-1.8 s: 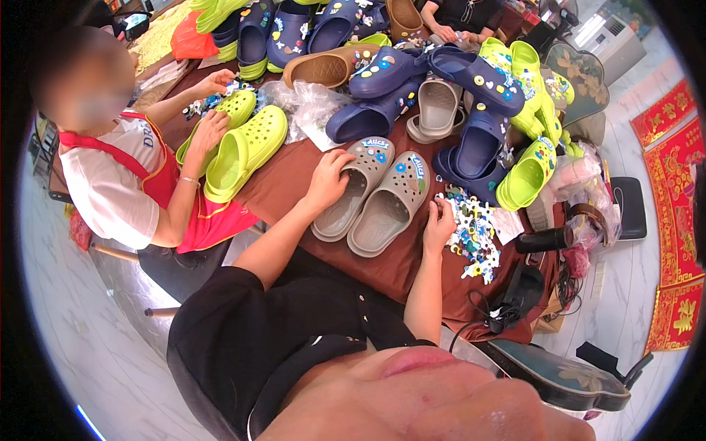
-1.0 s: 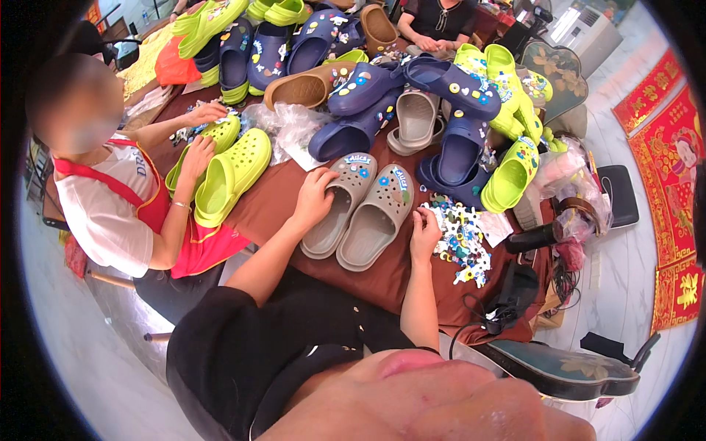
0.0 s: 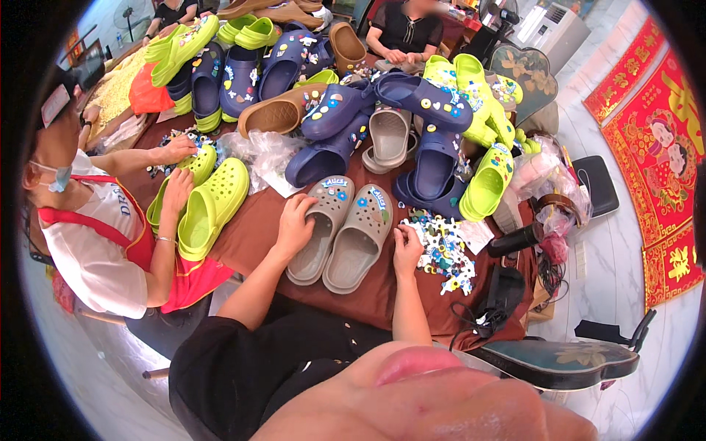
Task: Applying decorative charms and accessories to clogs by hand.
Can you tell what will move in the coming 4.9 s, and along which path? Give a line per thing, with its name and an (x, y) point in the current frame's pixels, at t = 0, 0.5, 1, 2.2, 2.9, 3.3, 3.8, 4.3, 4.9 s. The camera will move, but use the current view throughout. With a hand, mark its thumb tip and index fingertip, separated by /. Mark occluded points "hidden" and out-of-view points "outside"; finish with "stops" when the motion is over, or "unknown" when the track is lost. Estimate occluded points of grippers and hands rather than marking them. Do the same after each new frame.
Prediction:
grey clog with charms: (360, 239) (360, 239) (360, 239) (360, 239) (360, 239) (360, 239) (366, 232) (381, 234) (375, 233)
left hand: (310, 218)/(315, 202) (308, 221)/(314, 203) (306, 222)/(312, 205) (306, 221)/(311, 203) (341, 259)/(347, 252) (366, 268)/(361, 242) (371, 219)/(369, 210) (390, 233)/(392, 213) (390, 230)/(403, 216)
right hand: (397, 231)/(400, 228) (396, 233)/(399, 229) (395, 233)/(398, 229) (395, 232)/(398, 229) (397, 232)/(399, 229) (398, 233)/(403, 227) (402, 230)/(405, 229) (429, 230)/(431, 228) (444, 250)/(448, 247)

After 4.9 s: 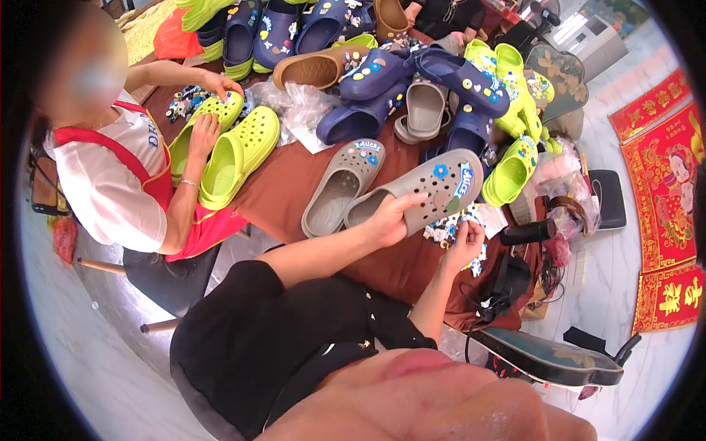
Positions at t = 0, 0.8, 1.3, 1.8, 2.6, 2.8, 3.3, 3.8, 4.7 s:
grey clog with charms: (421, 192) (425, 197) (428, 196) (428, 200) (408, 201) (408, 201) (412, 201) (421, 204) (419, 211)
left hand: (423, 196)/(435, 185) (428, 203)/(439, 190) (427, 203)/(435, 188) (426, 202)/(436, 190) (413, 197)/(421, 189) (407, 193)/(424, 187) (409, 196)/(426, 189) (414, 206)/(428, 199) (398, 196)/(419, 191)
right hand: (464, 227)/(468, 225) (464, 238)/(469, 237) (463, 239)/(466, 235) (460, 240)/(465, 236) (444, 234)/(448, 229) (442, 235)/(445, 230) (427, 227)/(432, 223) (427, 231)/(436, 228) (438, 218)/(447, 216)

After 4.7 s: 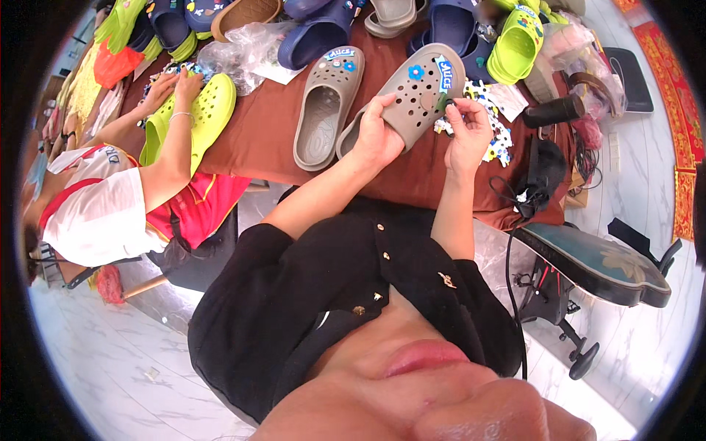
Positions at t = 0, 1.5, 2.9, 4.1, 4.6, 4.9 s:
grey clog with charms: (408, 99) (390, 110) (391, 110) (391, 108) (395, 108) (397, 107)
left hand: (393, 95)/(418, 83) (381, 102)/(389, 96) (386, 102)/(394, 97) stops
right hand: (450, 108)/(460, 102) (439, 117)/(443, 112) (463, 95)/(464, 89) (496, 116)/(498, 108) (487, 120)/(495, 115) (488, 119)/(494, 108)

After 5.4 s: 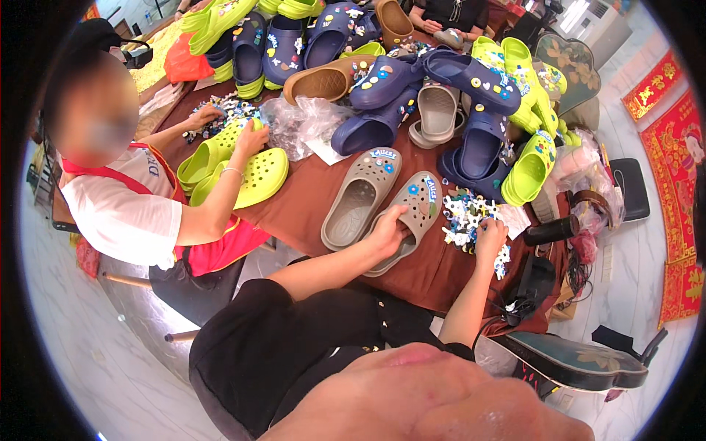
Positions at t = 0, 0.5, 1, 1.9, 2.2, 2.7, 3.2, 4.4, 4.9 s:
grey clog with charms: (410, 215) (409, 214) (410, 214) (428, 210) (425, 213) (422, 217) (407, 220) (419, 211) (421, 203)
small yellow and white shoe charm: hidden hidden hidden (453, 224) (437, 217) (460, 232) hidden hidden hidden
small white shoe charm: hidden hidden hidden hidden hidden hidden hidden (487, 221) (446, 209)
left hand: (405, 207)/(412, 205) (404, 207)/(411, 205) (404, 209)/(411, 205) (427, 216)/(437, 200) (425, 223)/(434, 207) (418, 218)/(424, 207) (404, 207)/(409, 204) (422, 222)/(427, 207) (434, 228)/(440, 209)
right hand: (482, 230)/(485, 227) (483, 229)/(484, 220) (476, 233)/(480, 229) (447, 224)/(459, 225) (435, 220)/(447, 221) (457, 236)/(465, 238) (482, 258)/(487, 259) (488, 227)/(488, 221) (450, 217)/(454, 210)

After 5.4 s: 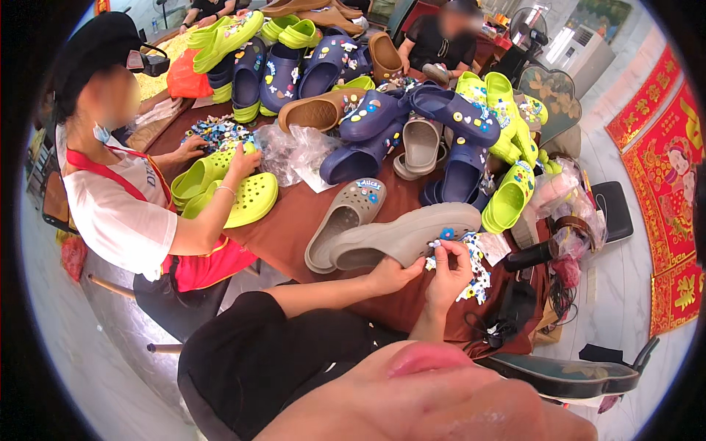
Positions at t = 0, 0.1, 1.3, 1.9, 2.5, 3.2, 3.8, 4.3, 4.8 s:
grey clog with charms: (406, 236) (407, 235) (403, 252) (417, 244) (394, 253) (382, 254) (390, 255) stops
left hand: (423, 263)/(428, 247) (423, 263)/(428, 247) (416, 285)/(423, 266) (422, 256)/(425, 239) (383, 266)/(393, 256) (369, 253)/(370, 220) (367, 250)/(373, 230) (368, 255)/(378, 235) (367, 258)/(380, 234)
right hand: (438, 249)/(442, 247) (439, 251)/(443, 249) (438, 264)/(452, 234) (444, 251)/(465, 232) (428, 281)/(438, 269) (392, 273)/(410, 245) (444, 282)/(450, 275) (451, 258)/(453, 253) (436, 250)/(439, 245)

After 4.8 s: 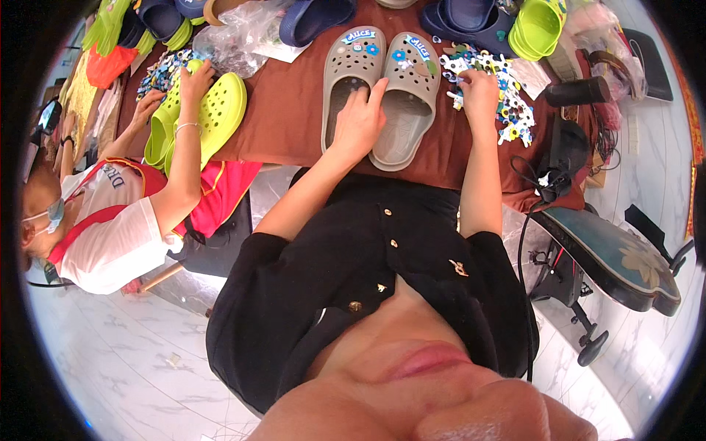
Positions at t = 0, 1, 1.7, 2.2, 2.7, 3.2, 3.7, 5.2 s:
left hand: (379, 113)/(384, 81) (380, 114)/(385, 83) (386, 112)/(388, 82) (334, 112)/(326, 100) (259, 116)/(256, 131) (240, 57)/(236, 42) (322, 49)/(323, 39) (318, 48)/(322, 41)
right hand: (461, 84)/(463, 77) (504, 102)/(507, 95) (457, 87)/(462, 78) (464, 86)/(465, 78) (469, 87)/(470, 79) (494, 103)/(497, 96) (521, 139)/(526, 134) (523, 141)/(530, 132)

